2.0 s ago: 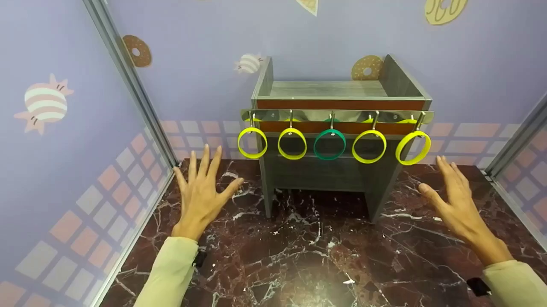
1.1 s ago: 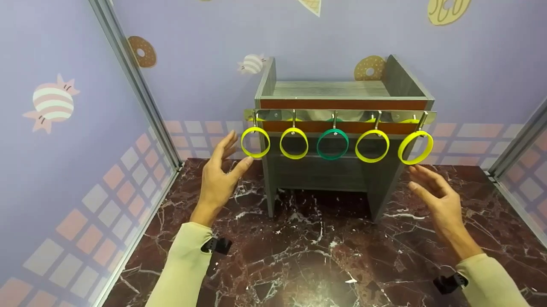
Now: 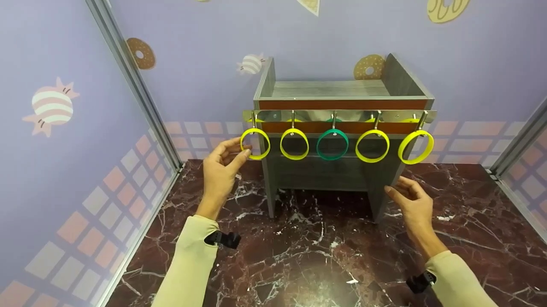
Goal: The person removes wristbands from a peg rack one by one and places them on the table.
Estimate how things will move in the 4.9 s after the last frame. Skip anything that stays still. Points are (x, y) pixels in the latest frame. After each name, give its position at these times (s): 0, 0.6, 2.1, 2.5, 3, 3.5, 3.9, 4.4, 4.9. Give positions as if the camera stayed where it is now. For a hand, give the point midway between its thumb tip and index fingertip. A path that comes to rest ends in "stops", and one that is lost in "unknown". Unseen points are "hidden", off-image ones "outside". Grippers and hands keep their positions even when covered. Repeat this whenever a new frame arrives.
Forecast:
yellow wristband: (255, 144) (254, 139) (247, 202) (249, 211) (253, 217) (255, 219) stops
left hand: (244, 143) (240, 138) (235, 199) (238, 208) (241, 212) (244, 215) (245, 215) (244, 218) (244, 213)

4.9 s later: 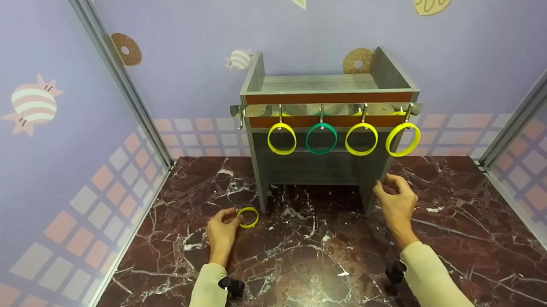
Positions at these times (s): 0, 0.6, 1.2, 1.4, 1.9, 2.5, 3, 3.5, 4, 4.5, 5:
yellow wristband: (281, 139) (281, 139) (281, 139) (281, 139) (281, 139) (277, 134) (266, 150) (252, 173) (240, 189) (235, 200) (230, 209)
left hand: (236, 209) (250, 179) (265, 148) (266, 144) (267, 137) (260, 132) (249, 148) (237, 170) (226, 186) (221, 196) (218, 205)

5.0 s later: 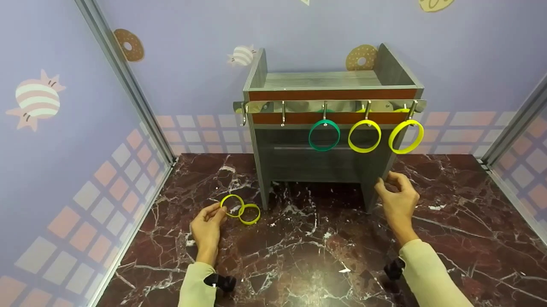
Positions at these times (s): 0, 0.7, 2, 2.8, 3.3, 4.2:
left hand: (220, 201) (217, 208) (218, 209) (231, 190) (244, 179) (256, 168)

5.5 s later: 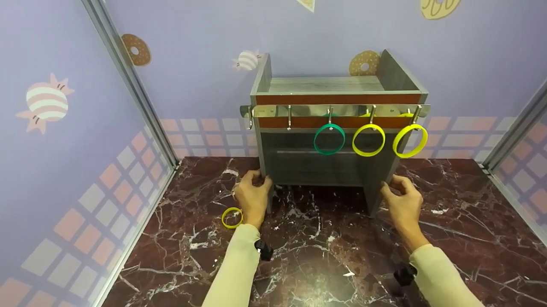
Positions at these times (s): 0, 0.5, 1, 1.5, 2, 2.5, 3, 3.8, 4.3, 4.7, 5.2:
yellow wristband: (410, 141) (410, 141) (410, 141) (414, 141) (421, 147) (422, 163) (413, 183) (397, 213) (388, 223) stops
right hand: (382, 178) (402, 158) (416, 143) (427, 136) (435, 143) (436, 159) (426, 179) (405, 207) (395, 216) (401, 213) (395, 183)

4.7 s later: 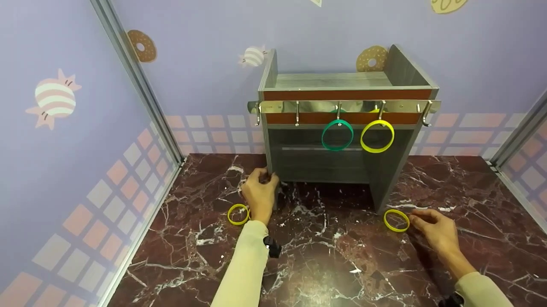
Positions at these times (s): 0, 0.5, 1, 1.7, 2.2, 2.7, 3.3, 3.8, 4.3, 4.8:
yellow wristband: (377, 136) (377, 136) (377, 136) (377, 136) (391, 134) (405, 142) (418, 162) (428, 182) (425, 198) (422, 215)
right hand: (408, 210) (403, 180) (387, 156) (382, 140) (396, 137) (410, 148) (424, 167) (434, 182) (435, 197) (430, 211)

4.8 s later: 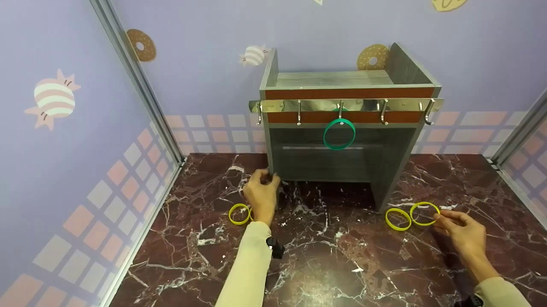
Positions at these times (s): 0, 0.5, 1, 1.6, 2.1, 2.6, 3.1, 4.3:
green wristband: (339, 134) (339, 134) (339, 134) (339, 134) (339, 134) (339, 135) (342, 133) (392, 154)
right hand: (431, 209) (431, 216) (412, 201) (376, 170) (354, 146) (345, 136) (352, 129) (403, 151)

